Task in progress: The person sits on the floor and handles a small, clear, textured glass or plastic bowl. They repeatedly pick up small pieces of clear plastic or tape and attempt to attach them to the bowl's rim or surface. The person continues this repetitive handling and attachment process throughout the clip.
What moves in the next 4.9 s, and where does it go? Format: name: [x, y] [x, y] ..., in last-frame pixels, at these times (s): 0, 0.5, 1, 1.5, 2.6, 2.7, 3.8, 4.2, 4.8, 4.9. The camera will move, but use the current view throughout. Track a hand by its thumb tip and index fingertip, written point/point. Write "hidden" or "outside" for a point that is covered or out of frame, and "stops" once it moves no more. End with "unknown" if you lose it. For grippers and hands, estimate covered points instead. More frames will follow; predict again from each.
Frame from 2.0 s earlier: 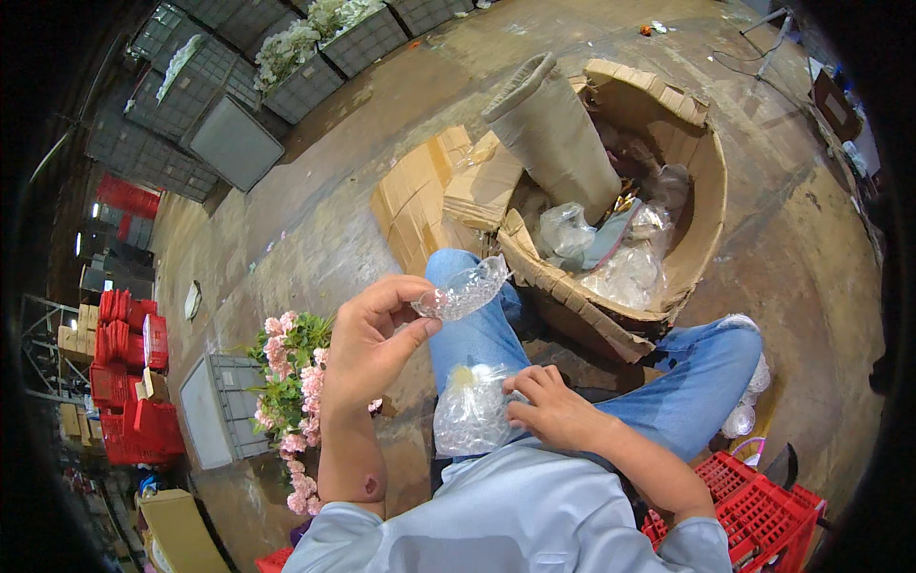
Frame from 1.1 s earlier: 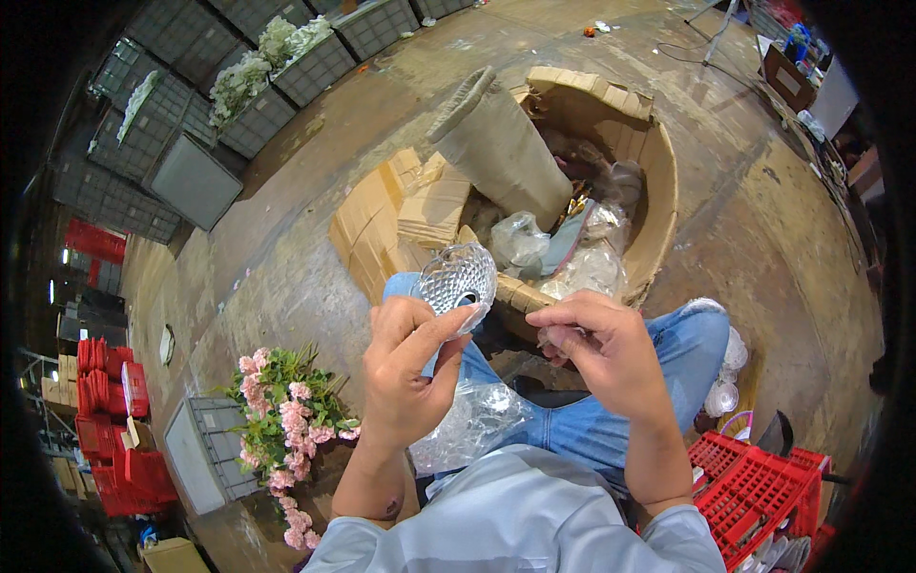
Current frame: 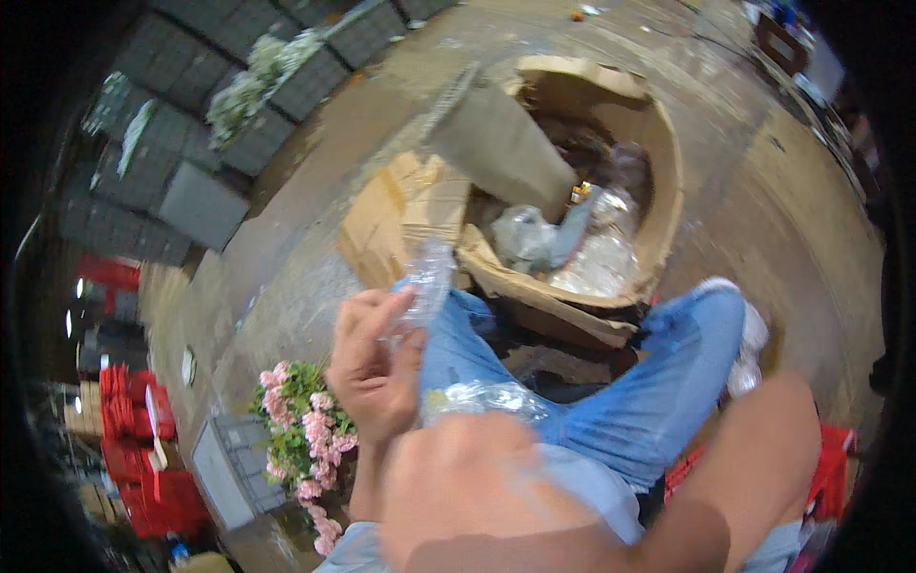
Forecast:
clear textured glass bowl: [428, 284] [415, 290] [462, 295] [467, 300] [508, 316] stops
small clear crystal pendant: hidden [566, 333] [579, 343] [577, 332] [582, 345] [582, 342] hidden hidden hidden hidden
left hand: [422, 333]/[407, 290] [425, 337]/[407, 302] [467, 347]/[468, 307] [477, 350]/[483, 312] [518, 375]/[528, 337] [518, 374]/[528, 336] [518, 375]/[533, 336] [515, 379]/[532, 339] [516, 377]/[522, 339] [517, 377]/[522, 340]
right hand: [434, 545]/[430, 498] [567, 329]/[557, 325] [581, 327]/[559, 322] [564, 338]/[561, 315] [561, 357]/[563, 334] [561, 356]/[563, 335] [556, 351]/[565, 340] [558, 348]/[561, 336] [548, 352]/[560, 338] [548, 352]/[560, 338]

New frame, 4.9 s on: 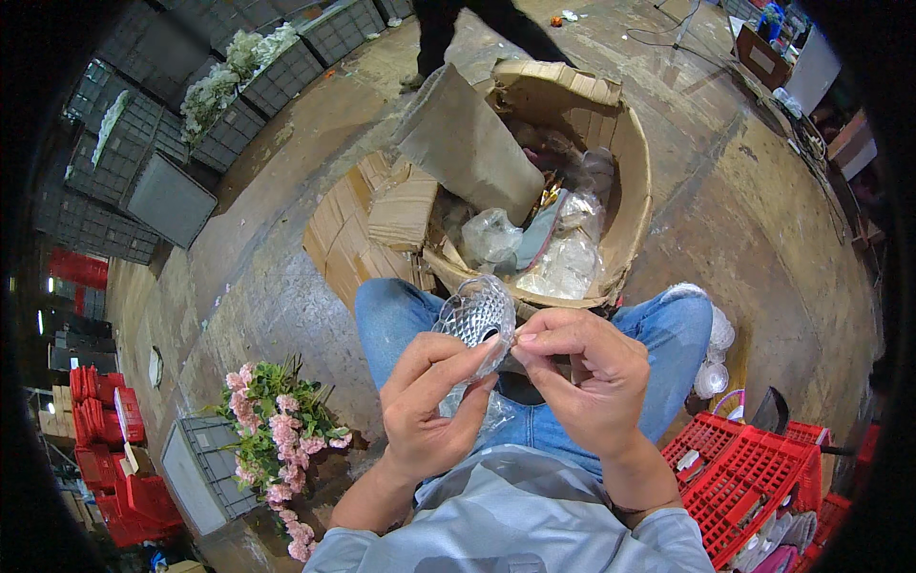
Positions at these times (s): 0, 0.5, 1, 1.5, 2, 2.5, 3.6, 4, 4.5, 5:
clear textured glass bowl: [477, 321] [393, 306] [399, 304] [405, 301] [405, 303] [402, 299] [413, 292] [511, 302] [428, 307] [450, 302]
small clear crystal pendant: hidden hidden hidden hidden hidden hidden [505, 334] [567, 340] hidden hidden
left hand: [486, 380]/[491, 344] [423, 362]/[416, 328] [439, 370]/[432, 342] [438, 364]/[443, 329] [438, 369]/[444, 332] [433, 369]/[436, 326] [436, 353]/[461, 303] [508, 351]/[528, 315] [439, 338]/[438, 310] [439, 321]/[439, 288]
right hand: [517, 356]/[528, 343] [441, 332]/[452, 323] [457, 335]/[475, 321] [460, 330]/[481, 313] [467, 326]/[477, 312] [467, 340]/[474, 321] [481, 309]/[473, 296] [559, 314]/[554, 315] [484, 434]/[473, 426] [489, 418]/[494, 412]

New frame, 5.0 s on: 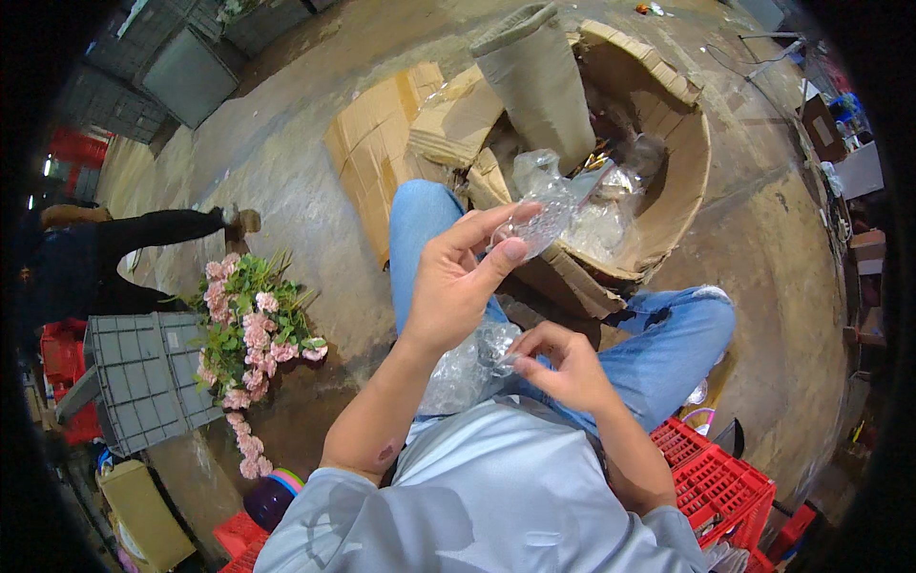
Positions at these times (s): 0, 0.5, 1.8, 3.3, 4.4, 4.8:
clear textured glass bowl: [537, 223] [571, 242] [595, 245] [621, 244] [615, 237] [613, 237]
small clear crystal pendant: [508, 360] [611, 286] [644, 305] [649, 282] [641, 287] [639, 287]
left hand: [520, 241]/[525, 206] [542, 261]/[550, 217] [580, 305]/[606, 276] [616, 306]/[630, 263] stops
right hand: [516, 363]/[523, 357] [641, 285]/[642, 271] [638, 298]/[649, 280] [646, 294]/[665, 271] [637, 289]/[652, 275] [634, 296]/[651, 279]

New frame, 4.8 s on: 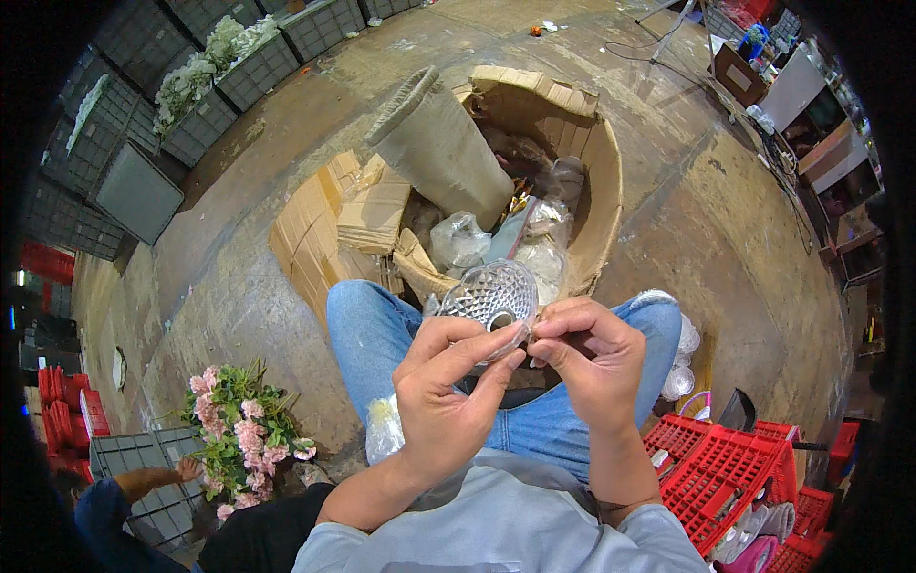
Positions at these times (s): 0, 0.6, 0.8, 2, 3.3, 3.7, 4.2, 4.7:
clear textured glass bowl: [490, 304] [488, 307] [484, 307] [476, 310] stops
small clear crystal pendant: [431, 305] [426, 304] hidden hidden [408, 301] hidden hidden hidden
small clear crystal pendant: [530, 340] [523, 356] [518, 362] [522, 341] hidden hidden hidden hidden

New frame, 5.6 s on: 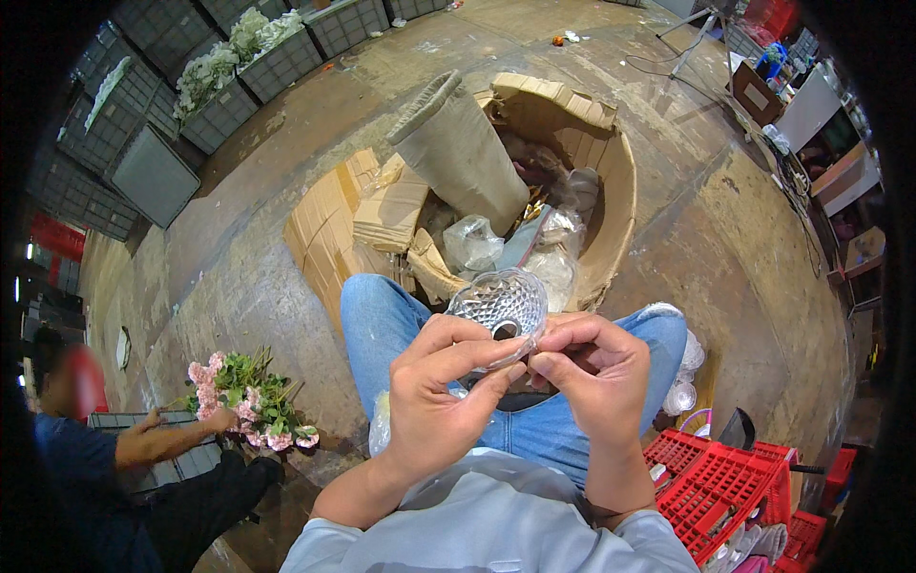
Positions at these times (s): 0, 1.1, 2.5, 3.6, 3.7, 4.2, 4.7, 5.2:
clear textured glass bowl: [498, 312] [430, 262] [488, 248] [432, 317] [432, 315] [442, 298] [478, 308] [470, 314]
small clear crystal pendant: hidden hidden hidden [480, 397] [486, 387] [486, 287] [514, 301] [517, 304]
left hand: [514, 371]/[518, 339] [448, 328]/[458, 299] [466, 294]/[489, 274] [434, 345]/[429, 322] [431, 345]/[424, 324] [438, 332]/[427, 306] [504, 315]/[498, 294] [496, 313]/[496, 302]
right hand: [533, 359]/[541, 340] [474, 311]/[480, 293] [519, 278]/[517, 278] [478, 402]/[476, 387] [486, 389]/[484, 371] [508, 291]/[521, 268] [533, 298]/[531, 281] [518, 314]/[521, 273]

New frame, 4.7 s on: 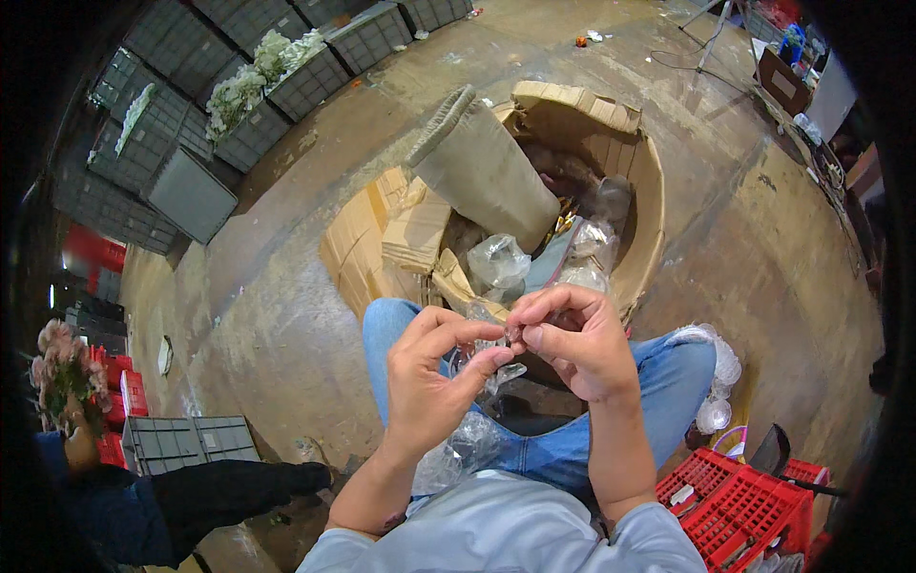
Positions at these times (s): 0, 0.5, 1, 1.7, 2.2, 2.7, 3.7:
clear textured glass bowl: [477, 344] [466, 350] [456, 364] [484, 338] [495, 344] stops
small clear crystal pendant: [508, 372] hidden hidden hidden [486, 391] hidden hidden
small clear crystal pendant: [510, 338] [515, 340] [534, 343] [561, 347] [574, 342] [575, 348] hidden
left hand: [503, 350]/[496, 329] [493, 349]/[493, 339] [484, 364]/[486, 349] [466, 369]/[447, 306] [465, 371]/[459, 308] [464, 385]/[481, 337] [456, 387]/[486, 358]
right hand: [529, 335]/[528, 317] [514, 352]/[515, 311] [507, 360]/[505, 344] [513, 346]/[523, 325] [533, 335]/[543, 314] [534, 344]/[545, 324] [544, 343]/[549, 332]

